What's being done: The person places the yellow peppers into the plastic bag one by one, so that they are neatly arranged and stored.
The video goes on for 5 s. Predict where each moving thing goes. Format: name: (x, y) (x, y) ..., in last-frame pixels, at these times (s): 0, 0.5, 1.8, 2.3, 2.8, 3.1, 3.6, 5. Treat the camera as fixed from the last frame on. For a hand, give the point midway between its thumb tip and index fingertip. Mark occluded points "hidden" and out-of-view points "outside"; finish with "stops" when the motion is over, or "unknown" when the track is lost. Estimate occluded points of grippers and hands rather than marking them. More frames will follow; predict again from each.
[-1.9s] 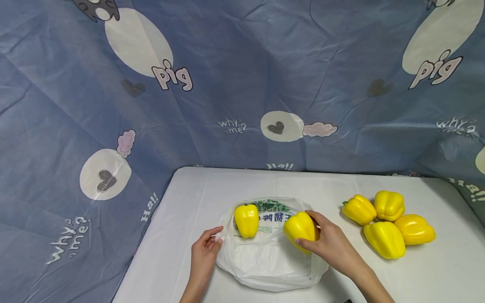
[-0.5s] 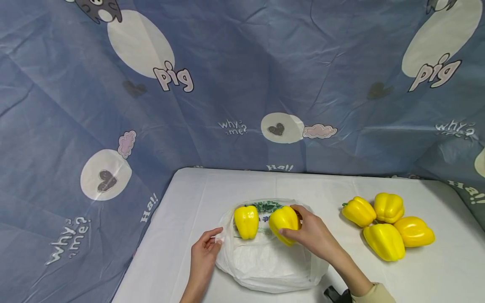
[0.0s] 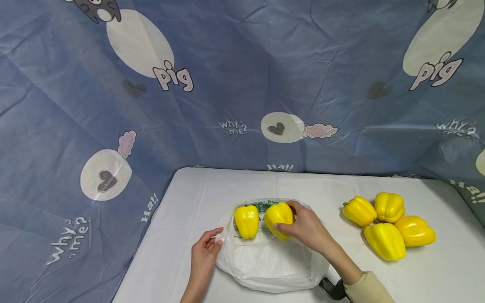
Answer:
right hand: (274, 214) (271, 212) (270, 211) (269, 213) (268, 213) (269, 213) (273, 214) (287, 218)

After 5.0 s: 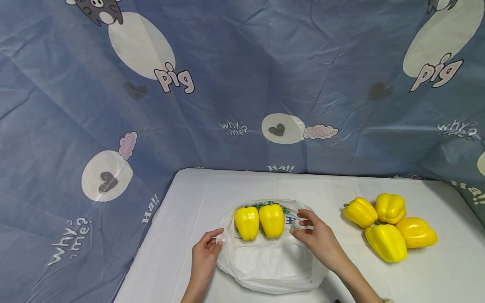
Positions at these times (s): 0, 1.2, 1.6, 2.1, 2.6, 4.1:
right hand: (288, 219) (313, 221) (321, 220) (334, 215) (347, 210) (352, 206)

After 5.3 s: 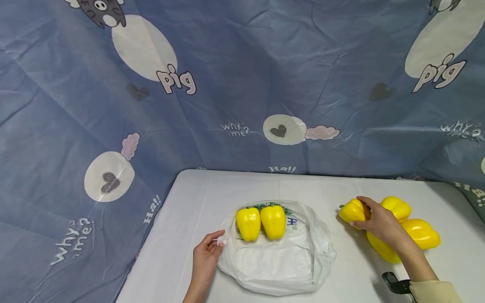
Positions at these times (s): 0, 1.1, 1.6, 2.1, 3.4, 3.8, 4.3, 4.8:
yellow bell pepper: (355, 213) (355, 212) (352, 211) (349, 214) (339, 223) (332, 223) (323, 226) (311, 229)
right hand: (349, 211) (348, 210) (346, 209) (344, 211) (339, 217) (334, 218) (326, 219) (311, 222)

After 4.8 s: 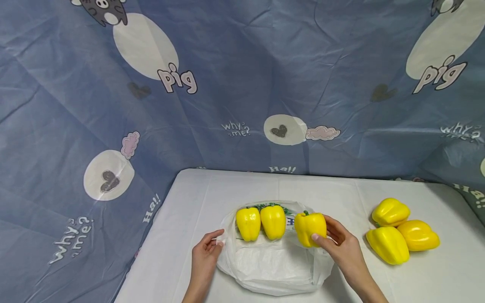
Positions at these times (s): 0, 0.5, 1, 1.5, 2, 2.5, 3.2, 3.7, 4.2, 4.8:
yellow bell pepper: (311, 229) (302, 229) (303, 226) (301, 226) (300, 226) (299, 224) (296, 224) stops
right hand: (311, 222) (303, 221) (302, 218) (299, 220) (297, 221) (295, 220) (296, 220) (294, 221) (293, 221) (298, 224)

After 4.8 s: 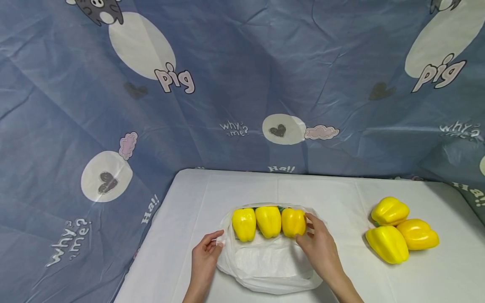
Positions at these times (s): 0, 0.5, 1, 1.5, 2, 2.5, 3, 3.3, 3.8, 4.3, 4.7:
right hand: (297, 224) (297, 229) (305, 232) (316, 236) (328, 240) (339, 241) (356, 240) (366, 240) (376, 240) (379, 238) (381, 236)

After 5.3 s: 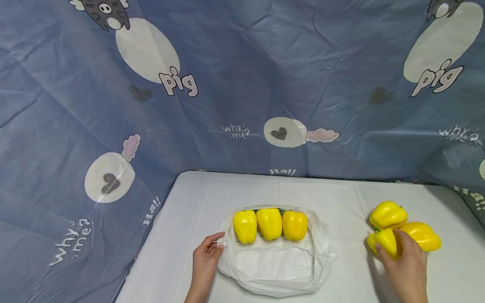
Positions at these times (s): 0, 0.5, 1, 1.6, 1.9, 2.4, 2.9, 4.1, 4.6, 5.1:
yellow bell pepper: (386, 245) (385, 245) (383, 247) (381, 250) (377, 250) (373, 247) (367, 246) (352, 239) (347, 239) (340, 237)
right hand: (384, 239) (384, 238) (382, 241) (379, 244) (377, 244) (373, 241) (367, 241) (350, 236) (345, 234) (338, 235)

